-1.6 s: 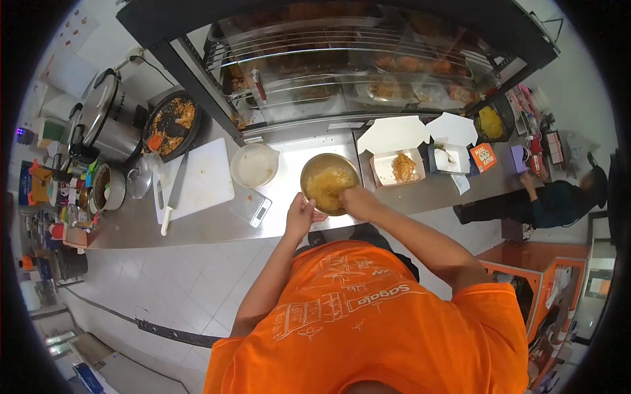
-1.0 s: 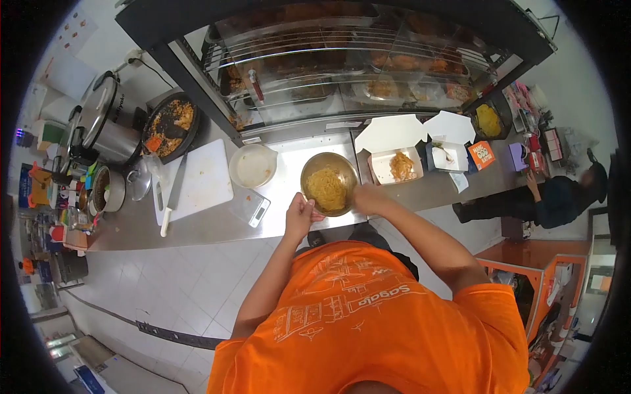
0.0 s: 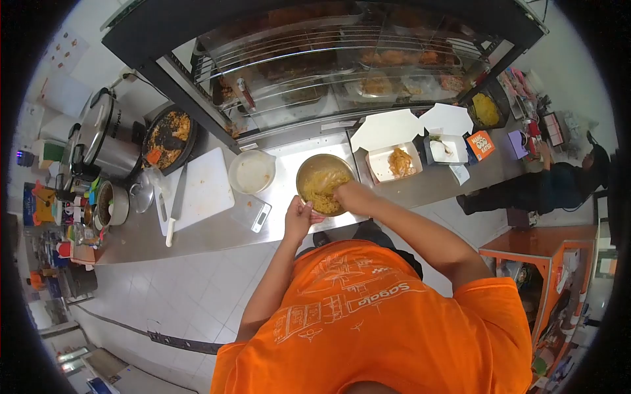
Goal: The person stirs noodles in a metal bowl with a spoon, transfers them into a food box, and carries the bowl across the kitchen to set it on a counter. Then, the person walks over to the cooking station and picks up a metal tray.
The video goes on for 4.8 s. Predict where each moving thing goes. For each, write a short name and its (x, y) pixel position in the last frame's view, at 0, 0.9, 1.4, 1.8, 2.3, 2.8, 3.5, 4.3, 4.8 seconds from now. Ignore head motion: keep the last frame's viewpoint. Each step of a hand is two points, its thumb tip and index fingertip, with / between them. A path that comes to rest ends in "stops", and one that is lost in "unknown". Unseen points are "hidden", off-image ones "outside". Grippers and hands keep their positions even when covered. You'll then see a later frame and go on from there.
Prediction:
metal mixing bowl: (324, 184) (327, 184) (327, 184) (323, 182) (320, 180) (324, 180) (338, 183) (387, 155) (390, 150)
metal spoon: (331, 184) (343, 182) (348, 183) (341, 176) (336, 173) (342, 184) (343, 199) (393, 178) (391, 173)
yellow noodles: (323, 188) (330, 184) (329, 185) (322, 185) (318, 181) (322, 182) (333, 182) (391, 150) (401, 152)
left hand: (311, 198)/(308, 204) (313, 200)/(312, 202) (310, 198)/(310, 199) (306, 197)/(305, 200) (306, 197)/(306, 198) (309, 198)/(309, 199) (321, 195)/(318, 200) (365, 167)/(360, 171) (373, 160)/(367, 163)
right hand: (340, 195)/(342, 197) (348, 190)/(353, 191) (362, 193)/(363, 194) (356, 182)/(359, 180) (359, 191)/(359, 187) (361, 195)/(362, 192) (348, 199)/(349, 206) (395, 180)/(396, 183) (405, 169)/(403, 168)

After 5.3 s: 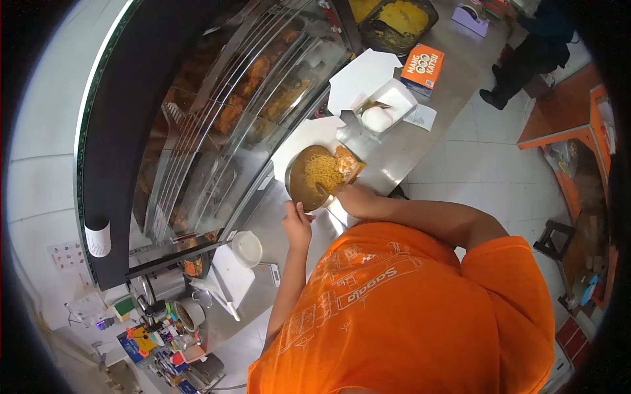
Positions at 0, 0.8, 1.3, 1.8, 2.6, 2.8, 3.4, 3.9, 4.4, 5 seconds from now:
metal mixing bowl: (312, 178) (302, 175) (295, 173) (295, 176) (288, 171) (292, 174) (297, 171) (295, 170) (276, 180) (271, 215)
metal spoon: (326, 190) hidden hidden (311, 185) (303, 175) hidden hidden hidden hidden (312, 193)
yellow noodles: (322, 172) (317, 181) (321, 186) (325, 175) (317, 188) (317, 188) (317, 188) (317, 188) (317, 188) (309, 185)
left hand: (300, 200)/(300, 206) (291, 199)/(287, 204) (282, 198)/(277, 200) (287, 199)/(286, 204) (278, 195)/(277, 200) (281, 199)/(280, 204) (282, 200)/(279, 200) (280, 201)/(277, 200) (271, 208)/(269, 211) (270, 237)/(275, 240)
right hand: (340, 194)/(339, 192) (327, 159)/(331, 161) (343, 168)/(347, 166) (322, 197)/(318, 194) (320, 178)/(320, 179) (331, 181)/(331, 181) (332, 162)/(334, 163) (344, 166)/(349, 166) (339, 169)/(344, 168) (333, 186)/(332, 184)

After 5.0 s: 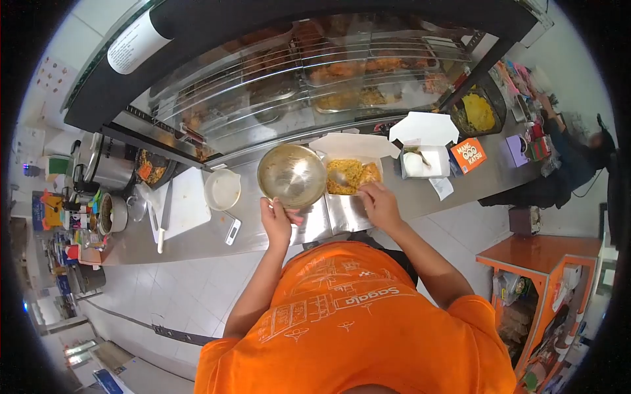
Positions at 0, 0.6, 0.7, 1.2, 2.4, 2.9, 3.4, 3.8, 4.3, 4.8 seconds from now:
metal mixing bowl: (292, 176) (293, 184) (295, 188) (320, 188) (334, 191) (330, 179) (313, 179) (294, 190) (297, 194) (288, 199)
metal spoon: (345, 183) (356, 188) hidden hidden (323, 202) (335, 187) (321, 173) (360, 172) (358, 179) (347, 178)
left hand: (277, 195)/(277, 200) (272, 203)/(275, 207) (272, 206)/(274, 209) (294, 192)/(289, 198) (306, 188)/(306, 196) (308, 193)/(305, 201) (300, 202)/(297, 209) (278, 210)/(280, 216) (281, 212)/(283, 217) (270, 217)/(271, 223)
right hand: (368, 190)/(367, 188) (367, 182)/(370, 184) (372, 180)/(373, 180) (354, 192)/(353, 191) (349, 194)/(348, 194) (352, 206)/(348, 204) (338, 187)/(335, 187) (374, 189)/(376, 182) (367, 188)/(368, 186) (358, 187)/(360, 189)

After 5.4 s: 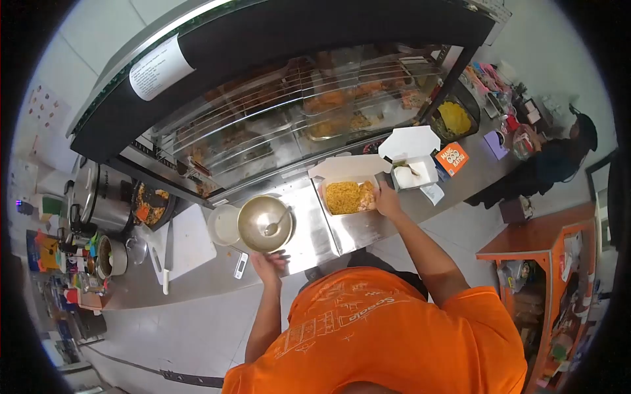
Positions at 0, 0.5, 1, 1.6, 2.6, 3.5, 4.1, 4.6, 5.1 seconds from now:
paper food box with fried chicken: (351, 195) (362, 208) (361, 211) (361, 208) (471, 220) (488, 156) stops
white paper receipt: hidden hidden hidden (336, 218) (421, 184) (477, 171) stops
left hand: (258, 248)/(264, 247) (326, 204)/(329, 206) (334, 208)/(334, 208) (331, 213)/(326, 218) (421, 189)/(422, 186) (482, 172)/(480, 165) (443, 252)/(435, 247) (367, 353)/(352, 348) (288, 349)/(286, 345)
right hand: (378, 185)/(379, 181) (390, 194)/(386, 190) (386, 196)/(383, 190) (384, 194)/(386, 193) (490, 228)/(486, 227) (502, 159)/(498, 159) (472, 197)/(473, 193) (382, 217)/(379, 212) (276, 224)/(278, 221)

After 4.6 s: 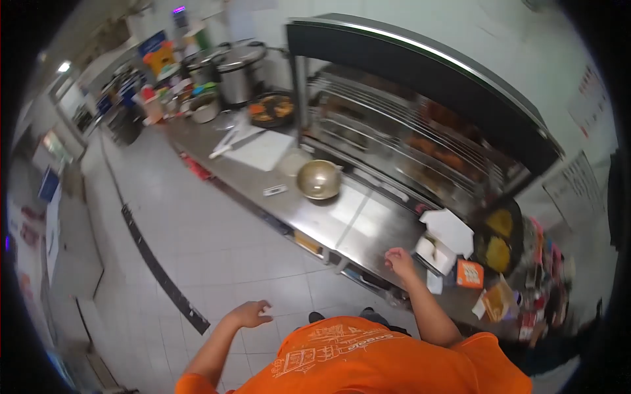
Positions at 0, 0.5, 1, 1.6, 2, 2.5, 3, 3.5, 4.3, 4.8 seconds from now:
metal mixing bowl: (318, 180) (316, 176) (223, 161) (156, 149) (140, 140) (105, 145) (105, 137) (91, 136) (88, 133) (84, 126)
left hand: (269, 322)/(265, 309) (231, 261)/(233, 259) (198, 313)/(202, 317) (148, 223)/(149, 227) (135, 216)/(136, 221) (118, 206)/(121, 211) (94, 168)/(95, 171) (93, 180)/(95, 182) (80, 159)/(80, 160) (80, 164)/(80, 166)
right hand: (386, 251)/(388, 248) (323, 190)/(325, 191) (237, 167)/(238, 167) (163, 150)/(165, 149) (144, 140)/(146, 139) (109, 141)/(110, 142) (108, 135)/(109, 135) (94, 134)/(95, 134) (90, 132)/(91, 132) (85, 126)/(86, 126)

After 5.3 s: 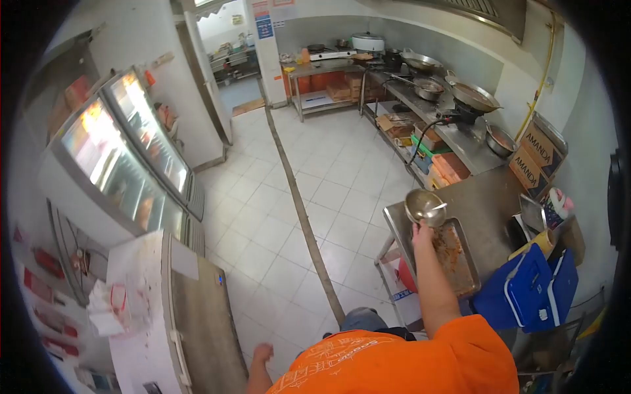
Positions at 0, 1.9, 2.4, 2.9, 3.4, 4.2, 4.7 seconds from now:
empty rectangular metal tray: hidden (524, 205) (525, 200) (506, 140) (401, 55) (320, 63) (306, 63)
left hand: (272, 346)/(273, 349) (356, 133)/(350, 141) (350, 134)/(345, 140) (351, 138)/(347, 144) (363, 80)/(365, 83) (322, 67)/(321, 69) (307, 66)/(306, 67)
right hand: (422, 215)/(423, 216) (522, 209)/(519, 212) (517, 204)/(523, 209) (490, 150)/(494, 155) (402, 64)/(401, 66) (331, 66)/(331, 68) (328, 57)/(328, 58)

